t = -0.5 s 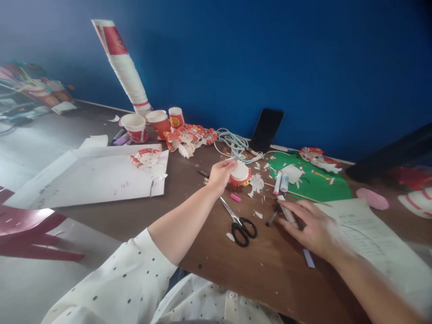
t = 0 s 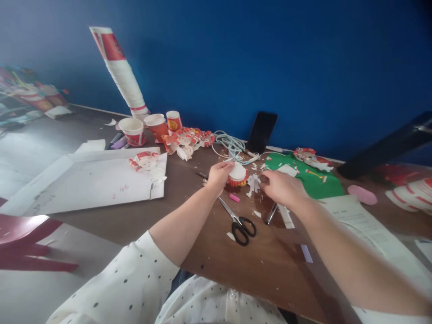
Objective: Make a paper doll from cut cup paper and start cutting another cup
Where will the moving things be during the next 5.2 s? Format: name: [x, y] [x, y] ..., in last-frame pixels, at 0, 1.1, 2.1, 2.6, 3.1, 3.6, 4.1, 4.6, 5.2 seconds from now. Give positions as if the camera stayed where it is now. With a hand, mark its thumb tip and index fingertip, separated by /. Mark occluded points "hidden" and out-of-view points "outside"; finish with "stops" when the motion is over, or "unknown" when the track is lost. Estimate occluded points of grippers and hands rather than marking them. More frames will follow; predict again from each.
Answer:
round paper doll head with red and yellow curls: [237, 175] [238, 174] [245, 183] stops
paper doll body cutout, white with red and yellow back: [254, 183] [265, 164] [252, 159] [252, 160] stops
left hand: [237, 162]/[235, 165] [238, 162]/[237, 164] [246, 169]/[245, 172] [248, 169]/[246, 172] stops
right hand: [264, 183]/[261, 178] [270, 165]/[269, 164] [254, 156]/[256, 155] [253, 156]/[255, 156] [253, 157]/[255, 157] stops

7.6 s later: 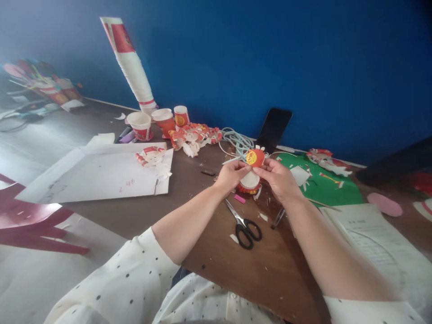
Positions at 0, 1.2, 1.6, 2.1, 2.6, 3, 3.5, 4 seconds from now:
right hand: [253, 167]/[254, 159] [255, 170]/[257, 161] [255, 171]/[258, 163] [258, 165]/[256, 169] stops

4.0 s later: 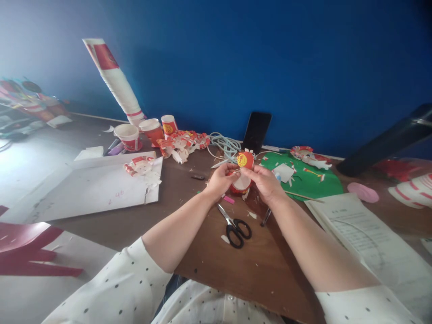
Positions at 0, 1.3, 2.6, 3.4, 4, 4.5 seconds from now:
round paper doll head with red and yellow curls: [241, 183] [242, 177] [242, 171] [241, 170] stops
paper doll body cutout, white with red and yellow back: [245, 160] [248, 156] [254, 155] [255, 156] [251, 152] [254, 162]

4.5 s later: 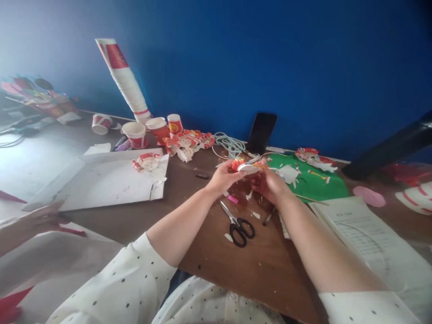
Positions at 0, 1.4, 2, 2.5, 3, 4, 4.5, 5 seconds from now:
paper doll body cutout, white with red and yellow back: [259, 162] [255, 188] [244, 185] [243, 187] [243, 187] [244, 185] [241, 184] [241, 182]
left hand: [246, 172]/[244, 165] [246, 177]/[241, 160] [239, 164]/[241, 168] [249, 172]/[244, 175] [248, 173]/[242, 176] [246, 172]/[243, 172] [244, 171]/[240, 172] [243, 170]/[239, 172]
right hand: [258, 159]/[252, 170] [256, 162]/[249, 167] [261, 161]/[261, 157] [256, 163]/[259, 155] [257, 162]/[257, 156] [248, 171]/[250, 162] [256, 165]/[257, 155] [299, 176]/[296, 175]

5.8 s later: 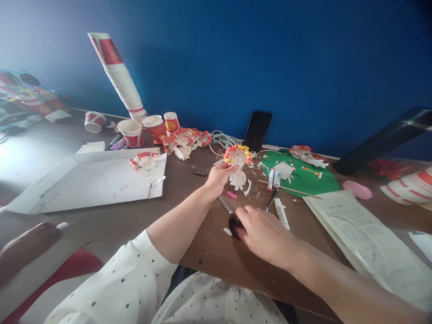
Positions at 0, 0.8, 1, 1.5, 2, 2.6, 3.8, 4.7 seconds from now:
round paper doll head with red and yellow curls: [238, 157] [230, 151] [232, 150] [239, 153] [245, 158] [248, 164] [250, 169] [251, 169]
paper doll body cutout, white with red and yellow back: [238, 178] [235, 172] [235, 172] [236, 176] [235, 181] [235, 185] [234, 188] [235, 189]
black-handled scissors: [234, 219] [265, 189] [269, 189] [273, 191] [275, 191] [280, 193] stops
left hand: [240, 166]/[234, 169] [234, 159]/[232, 161] [236, 159]/[233, 161] [240, 162]/[234, 166] [245, 167]/[236, 170] [248, 173]/[238, 175] [247, 177]/[239, 178] [247, 178]/[240, 179]
right hand: [242, 225]/[240, 224] [262, 201]/[256, 188] [259, 194]/[255, 182] [265, 195]/[258, 185] [269, 200]/[260, 189] [275, 203]/[265, 194] [277, 204]/[267, 197] [278, 204]/[269, 198]

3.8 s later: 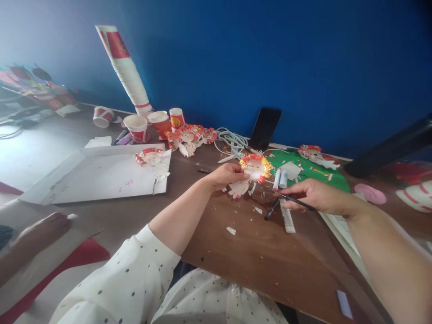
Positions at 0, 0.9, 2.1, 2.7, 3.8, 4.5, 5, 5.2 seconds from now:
round paper doll head with red and yellow curls: [256, 168] [257, 168] [257, 168] [258, 172] [260, 170] [261, 172] stops
right hand: [284, 206]/[273, 198] [284, 205]/[275, 198] [282, 208]/[277, 204] [282, 210]/[279, 208] [278, 215]/[271, 207] [273, 211]/[268, 207] stops

